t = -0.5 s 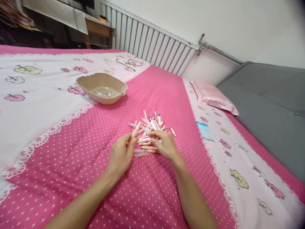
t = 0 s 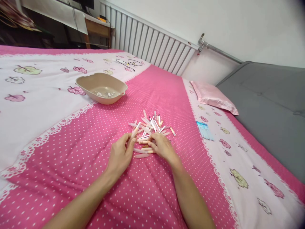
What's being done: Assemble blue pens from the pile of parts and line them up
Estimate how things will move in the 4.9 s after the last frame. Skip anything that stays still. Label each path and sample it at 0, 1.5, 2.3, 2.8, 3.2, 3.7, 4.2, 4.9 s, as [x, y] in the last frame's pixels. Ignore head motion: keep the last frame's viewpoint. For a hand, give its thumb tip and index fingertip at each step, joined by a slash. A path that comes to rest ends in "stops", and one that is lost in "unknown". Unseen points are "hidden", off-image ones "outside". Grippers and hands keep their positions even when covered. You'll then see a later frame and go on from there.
translucent pink pen barrel: [133, 135] [140, 140] [143, 142] [145, 145] stops
left hand: [136, 138]/[136, 140] [137, 143]/[140, 139] [142, 145]/[145, 145] unknown
right hand: [149, 142]/[149, 143] [161, 130]/[160, 128] [151, 137]/[150, 132] [153, 137]/[151, 127] [151, 137]/[152, 131] [155, 134]/[150, 125] [151, 138]/[150, 127] [152, 137]/[149, 124]

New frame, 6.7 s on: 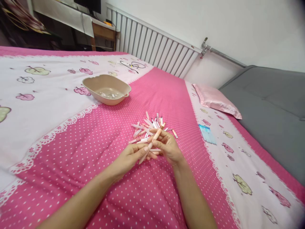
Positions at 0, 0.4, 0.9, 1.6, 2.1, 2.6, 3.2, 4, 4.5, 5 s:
translucent pink pen barrel: [145, 155] [149, 146] [136, 136] [141, 140] [141, 141] [143, 141] [142, 144] [143, 144] [145, 146] [141, 141]
peach pen section with brown end: [158, 134] [157, 134] [137, 122] [149, 130] [152, 134] [154, 136] [153, 138] [152, 133] [154, 137] [145, 128]
small brown pen topper: hidden hidden hidden hidden [163, 128] [162, 131] [160, 135] [156, 127] [160, 132] [147, 119]
left hand: [151, 147]/[158, 155] [154, 151]/[157, 151] [142, 137]/[139, 136] [144, 143]/[142, 142] [140, 143]/[140, 141] [142, 144]/[142, 142] [142, 145]/[142, 144] [145, 147]/[145, 145] [146, 148]/[146, 146] [149, 146]/[146, 143]
right hand: [152, 143]/[151, 131] [151, 144]/[149, 133] [150, 146]/[147, 144] [147, 145]/[147, 144] [167, 130]/[163, 127] [166, 133]/[165, 129] [161, 134]/[160, 129] [158, 134]/[156, 123] [161, 131]/[158, 129] [150, 140]/[151, 138]

